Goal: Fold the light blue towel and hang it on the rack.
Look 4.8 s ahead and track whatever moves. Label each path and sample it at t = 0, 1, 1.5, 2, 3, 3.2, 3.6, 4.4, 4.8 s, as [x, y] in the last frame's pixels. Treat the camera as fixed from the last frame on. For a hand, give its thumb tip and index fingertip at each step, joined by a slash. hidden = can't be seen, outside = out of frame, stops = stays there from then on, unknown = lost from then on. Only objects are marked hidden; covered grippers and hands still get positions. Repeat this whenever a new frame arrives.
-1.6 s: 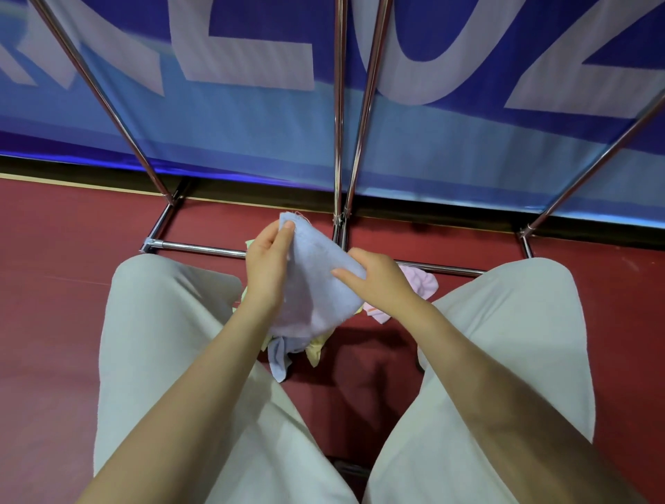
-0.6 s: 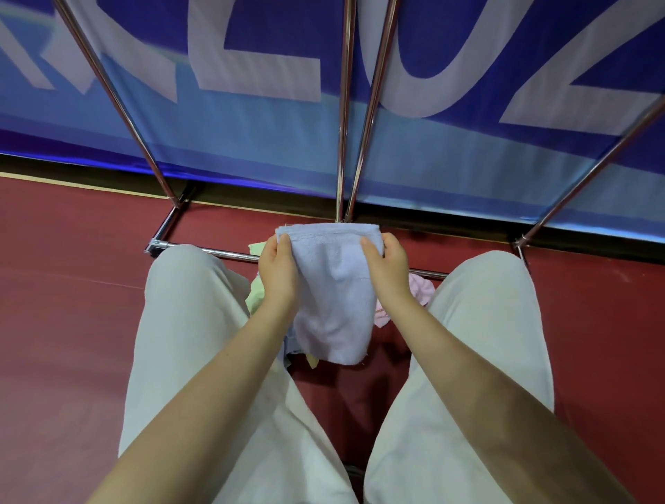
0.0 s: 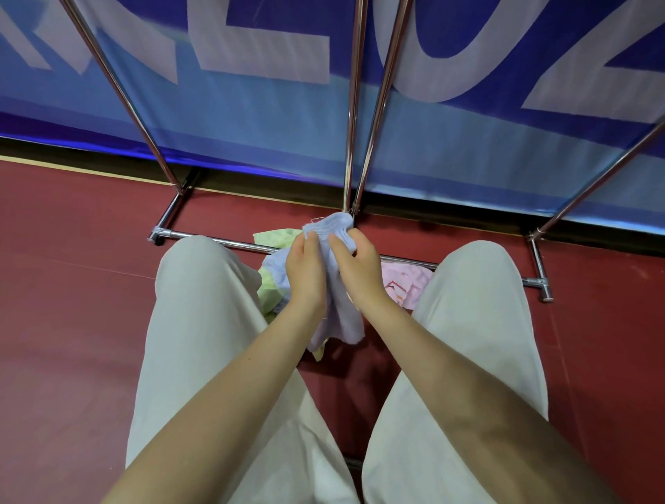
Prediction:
light blue towel: [336, 281] [346, 298] [348, 288] [320, 254] [320, 248] [349, 239] [452, 83] outside outside
left hand: [310, 239]/[322, 240] [329, 228]/[341, 243] [327, 235]/[344, 228] [293, 203]/[307, 195] [253, 198]/[273, 195] [273, 174]/[284, 171] [340, 40]/[326, 22] outside outside
right hand: [334, 238]/[341, 252] [343, 237]/[349, 233] [371, 237]/[361, 227] [317, 275]/[324, 279] [346, 272]/[360, 269] [366, 241]/[372, 231] [483, 53]/[476, 81] outside outside

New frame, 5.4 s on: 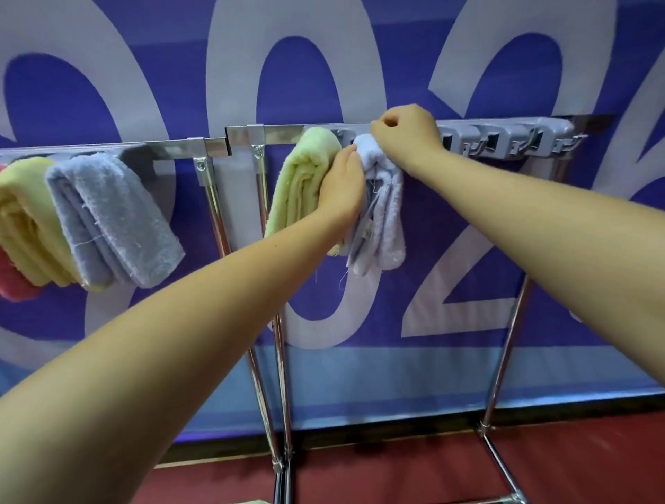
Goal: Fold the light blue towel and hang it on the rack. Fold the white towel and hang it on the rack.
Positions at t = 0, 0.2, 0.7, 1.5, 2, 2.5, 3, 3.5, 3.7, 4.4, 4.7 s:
light blue towel: [382, 203] [389, 205] [372, 179] [372, 179] [372, 179] [372, 179] [372, 179] [372, 179] [372, 179] [372, 179] hidden
left hand: [357, 157]/[370, 156] [363, 163]/[368, 152] [320, 208]/[347, 214] outside outside outside outside outside outside outside outside
right hand: [378, 126]/[387, 143] [382, 139]/[370, 140] [379, 208]/[358, 208] outside outside outside outside outside outside outside outside

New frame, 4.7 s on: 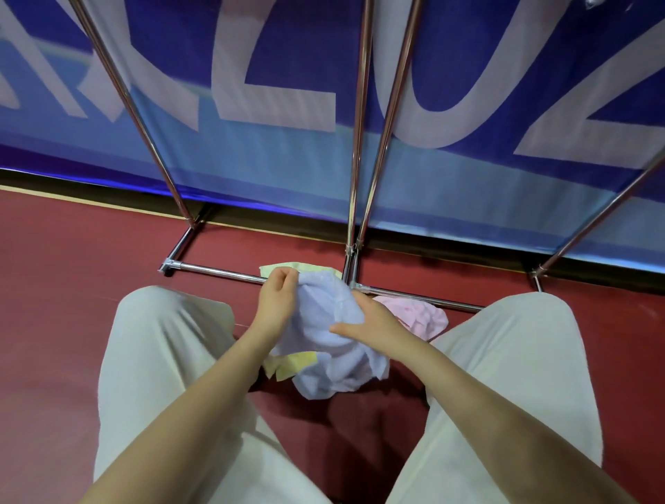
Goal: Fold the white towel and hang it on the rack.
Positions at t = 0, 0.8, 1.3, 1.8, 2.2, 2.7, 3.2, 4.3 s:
light blue towel: [328, 333] [351, 355] [345, 341] [343, 341] [343, 344] [331, 327] [321, 328] [352, 335]
left hand: [292, 272]/[299, 280] [347, 294]/[365, 292] [347, 289]/[358, 296] [335, 283]/[337, 295] [338, 284]/[342, 285] [302, 258]/[305, 272] [226, 250]/[235, 249] [339, 274]/[341, 295]
right hand: [327, 325]/[333, 297] [363, 291]/[358, 294] [358, 288]/[351, 282] [355, 291]/[350, 282] [357, 291]/[355, 296] [350, 314]/[355, 329] [384, 340]/[400, 352] [357, 287]/[358, 293]

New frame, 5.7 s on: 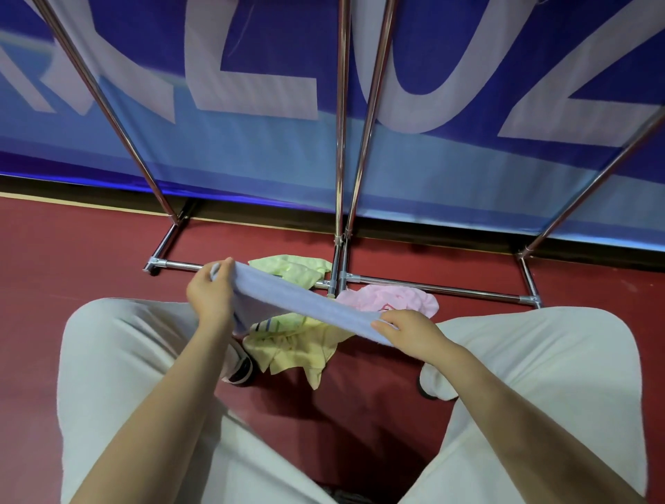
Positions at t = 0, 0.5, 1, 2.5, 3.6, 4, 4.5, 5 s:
light blue towel: [299, 301] [307, 298] [325, 307] [329, 320] [338, 321] [342, 328] [331, 321] [322, 322]
left hand: [228, 262]/[232, 273] [200, 271]/[197, 287] [220, 271]/[241, 277] [303, 263]/[319, 257] [321, 264]/[336, 267] [333, 266]/[344, 274] [323, 266]/[337, 270] [304, 259]/[320, 262]
right hand: [375, 321]/[390, 341] [401, 304]/[401, 317] [411, 285]/[398, 279] [329, 269]/[321, 259] [343, 273]/[341, 278] [336, 264]/[340, 276] [330, 257]/[331, 273] [316, 270]/[323, 279]

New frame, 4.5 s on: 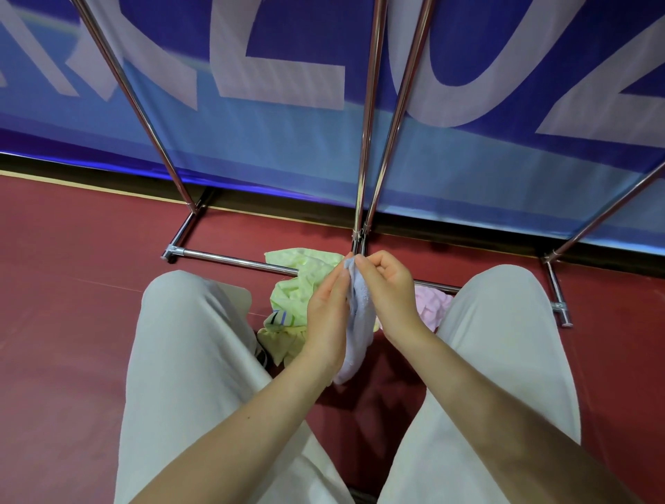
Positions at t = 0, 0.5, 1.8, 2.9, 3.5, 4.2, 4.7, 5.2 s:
light blue towel: [357, 324] [348, 326] [322, 319] [337, 317] [364, 319] [362, 318] [382, 331] [380, 317]
left hand: [351, 267]/[365, 271] [331, 258]/[348, 262] [259, 256]/[270, 251] [229, 264]/[239, 256] [251, 260]/[263, 262] [285, 276]/[296, 284] [353, 275]/[363, 282] [368, 272]/[377, 274]
right hand: [358, 258]/[358, 274] [343, 271]/[351, 280] [410, 332]/[418, 329] [427, 300]/[443, 309] [471, 264]/[475, 274] [441, 274]/[437, 282] [409, 273]/[406, 278] [389, 261]/[383, 265]

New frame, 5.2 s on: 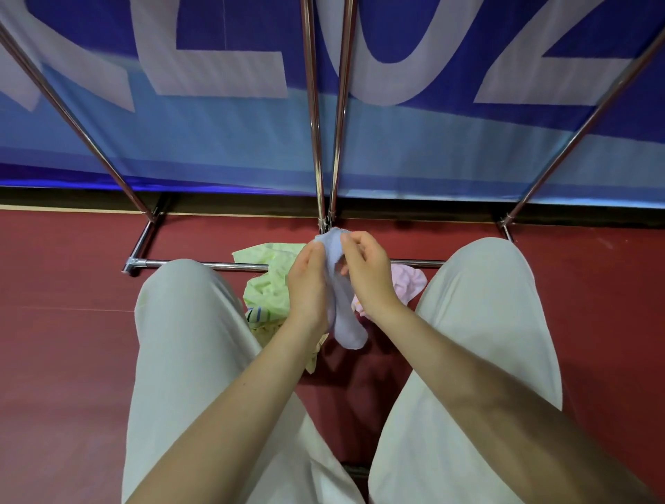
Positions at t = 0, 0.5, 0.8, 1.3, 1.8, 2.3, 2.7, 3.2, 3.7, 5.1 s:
light blue towel: [341, 294] [319, 303] [319, 302] [312, 291] [311, 301] [323, 270] [329, 297] [327, 289] [311, 292] [288, 269]
left hand: [324, 253]/[332, 253] [298, 248]/[308, 253] [306, 238]/[324, 249] [299, 239]/[314, 239] [276, 242]/[290, 239] [272, 239]/[282, 229] [272, 235]/[286, 232] [300, 253]/[313, 252] [292, 249]/[306, 242] [248, 219]/[266, 217]
right hand: [343, 239]/[337, 244] [313, 246]/[319, 225] [315, 242]/[321, 240] [330, 263]/[323, 237] [336, 276]/[339, 274] [368, 230]/[364, 232] [361, 224]/[360, 233] [340, 243]/[342, 251] [311, 247]/[319, 240] [291, 284]/[293, 280]

